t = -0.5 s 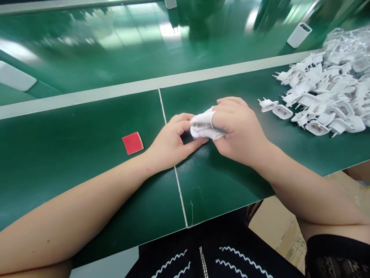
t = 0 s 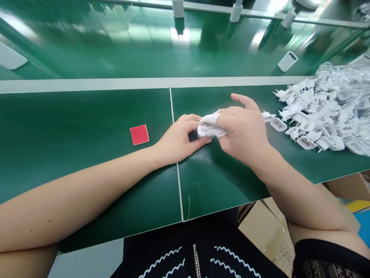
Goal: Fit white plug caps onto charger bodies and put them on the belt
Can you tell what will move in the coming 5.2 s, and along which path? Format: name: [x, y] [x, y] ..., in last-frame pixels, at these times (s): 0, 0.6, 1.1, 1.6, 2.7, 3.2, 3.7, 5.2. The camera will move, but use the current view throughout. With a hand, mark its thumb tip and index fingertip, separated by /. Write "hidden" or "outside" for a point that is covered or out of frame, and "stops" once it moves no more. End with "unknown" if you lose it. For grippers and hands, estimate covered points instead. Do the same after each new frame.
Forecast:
white charger with plug cap: [206, 128] [202, 130] [197, 130] [199, 129] [205, 132] [168, 56] [100, 28] outside
white hollow charger body: [287, 61] [287, 61] [287, 61] [287, 61] [287, 61] [287, 61] [287, 61] [193, 129]
white two-pin plug cap: [268, 117] [268, 117] [268, 117] [268, 117] [268, 117] [270, 115] [268, 92] [198, 124]
left hand: [210, 139]/[210, 133] [211, 138]/[211, 134] [211, 138]/[211, 133] [204, 133]/[211, 123] [204, 124]/[212, 118] [177, 74]/[167, 66] [179, 34]/[159, 33] [212, 133]/[209, 130]
right hand: [216, 124]/[207, 129] [218, 124]/[206, 123] [219, 123]/[207, 125] [203, 131]/[204, 106] [208, 130]/[204, 119] [256, 116]/[263, 101] [258, 99]/[258, 81] [209, 123]/[204, 115]

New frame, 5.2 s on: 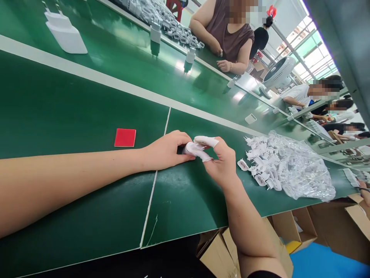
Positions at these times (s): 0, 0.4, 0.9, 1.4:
white hollow charger body: [187, 150] [183, 150] [180, 150] [179, 151]

